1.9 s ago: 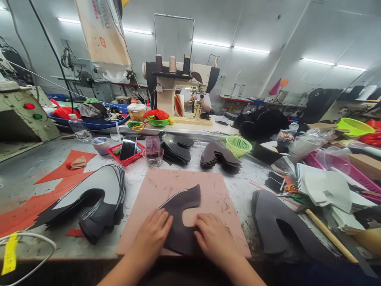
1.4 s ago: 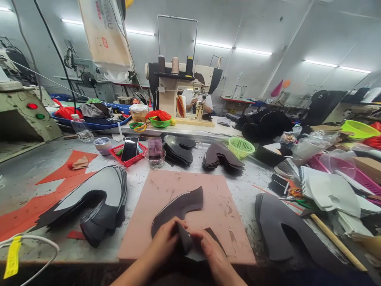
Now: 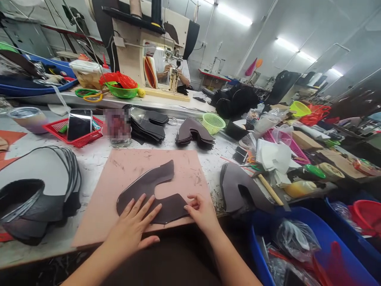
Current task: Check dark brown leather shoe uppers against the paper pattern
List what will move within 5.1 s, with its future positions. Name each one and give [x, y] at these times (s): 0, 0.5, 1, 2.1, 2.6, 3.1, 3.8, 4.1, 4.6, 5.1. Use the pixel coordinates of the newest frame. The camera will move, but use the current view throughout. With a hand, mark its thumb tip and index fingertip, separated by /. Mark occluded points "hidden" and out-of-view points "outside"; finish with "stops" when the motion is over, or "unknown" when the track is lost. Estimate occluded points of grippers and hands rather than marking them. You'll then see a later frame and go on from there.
dark brown leather shoe upper: [146, 191] [145, 191] [144, 191] [141, 186] [185, 123] [189, 125] stops
grey and black shoe upper piece: [39, 171] [39, 171] [39, 171] [39, 171] [29, 177] [17, 186] [141, 184] [146, 181] [134, 167] hidden
dark brown leather shoe upper: [239, 180] [239, 180] [239, 180] [239, 180] [235, 180] [231, 180] [233, 183] [208, 191] [136, 191] [141, 180]
left hand: [157, 236]/[161, 206] [157, 239]/[163, 210] [145, 227]/[152, 203] unknown
right hand: [186, 206]/[186, 198] [188, 205]/[188, 200] [139, 231]/[147, 198] [161, 167]/[161, 171] [198, 130]/[199, 128] [239, 179]/[237, 179] [243, 178]/[241, 178] [208, 188]/[205, 189] [162, 184]/[156, 175] [159, 179]/[152, 173]

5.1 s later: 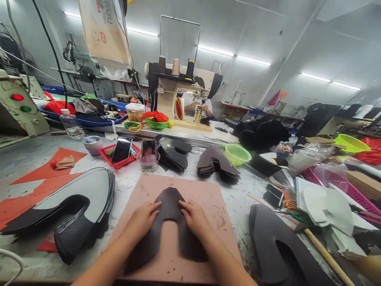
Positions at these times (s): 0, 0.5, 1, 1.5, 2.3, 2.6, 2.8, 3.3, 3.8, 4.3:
dark brown leather shoe upper: [170, 210] [170, 210] [170, 210] [170, 210] [185, 204] [186, 205] [186, 204] [177, 207] [169, 207] [161, 213]
left hand: [156, 209]/[162, 202] [156, 211]/[163, 204] [157, 210]/[162, 204] [158, 210]/[161, 207] [180, 205]/[185, 197] [186, 213]/[186, 197] [188, 221]/[186, 196] [177, 199]/[181, 197] [170, 209]/[174, 201] [157, 271]/[163, 252]
right hand: [183, 209]/[177, 201] [183, 211]/[176, 202] [183, 211]/[177, 202] [184, 211]/[177, 203] [204, 248]/[203, 246] [205, 247]/[202, 247] [206, 249]/[202, 249] [197, 261]/[186, 251] [172, 212]/[175, 196] [161, 204]/[161, 195]

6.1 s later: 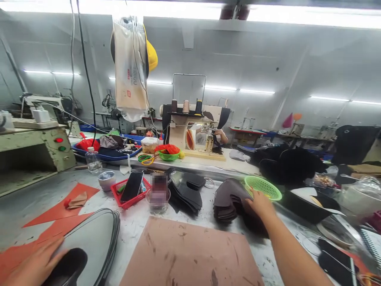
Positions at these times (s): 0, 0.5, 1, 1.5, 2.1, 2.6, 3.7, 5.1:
grey and black shoe upper piece: hidden hidden [158, 244] [186, 268] [187, 269] [187, 272] hidden hidden

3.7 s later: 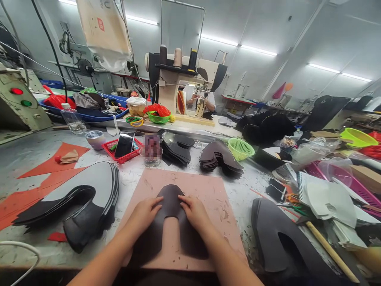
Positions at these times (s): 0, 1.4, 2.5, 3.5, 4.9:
dark brown leather shoe upper: [171, 207] [171, 207] [180, 201] [172, 201] [165, 207]
left hand: [159, 205]/[164, 197] [159, 204]/[164, 199] [187, 211]/[188, 196] [171, 204]/[176, 193] [162, 209]/[163, 195]
right hand: [182, 204]/[177, 196] [183, 205]/[176, 197] [205, 244]/[201, 244] [173, 207]/[172, 192] [164, 200]/[163, 187]

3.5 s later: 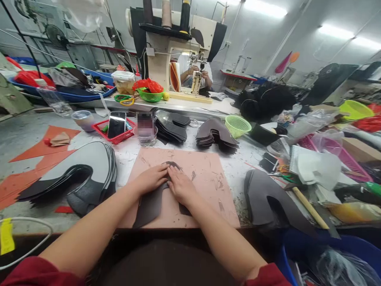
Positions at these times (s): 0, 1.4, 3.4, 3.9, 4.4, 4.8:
dark brown leather shoe upper: [167, 176] [161, 182] [211, 125] stops
grey and black shoe upper piece: [88, 160] [88, 160] hidden [78, 170] [120, 156] [165, 168]
left hand: [167, 179]/[171, 170] [158, 184]/[159, 172] unknown
right hand: [169, 181]/[167, 168] [159, 176]/[158, 164] [179, 128]/[176, 124] [170, 123]/[169, 115] unknown

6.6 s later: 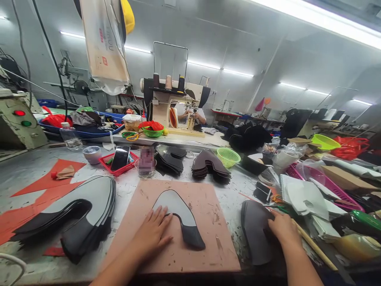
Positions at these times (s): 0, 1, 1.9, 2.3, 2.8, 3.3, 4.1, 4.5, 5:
right hand: [272, 218]/[270, 212] [271, 220]/[275, 220] [270, 220]/[272, 217] [271, 220]/[270, 220] [264, 207]/[256, 196] [263, 211]/[259, 201] [264, 211]/[260, 206] stops

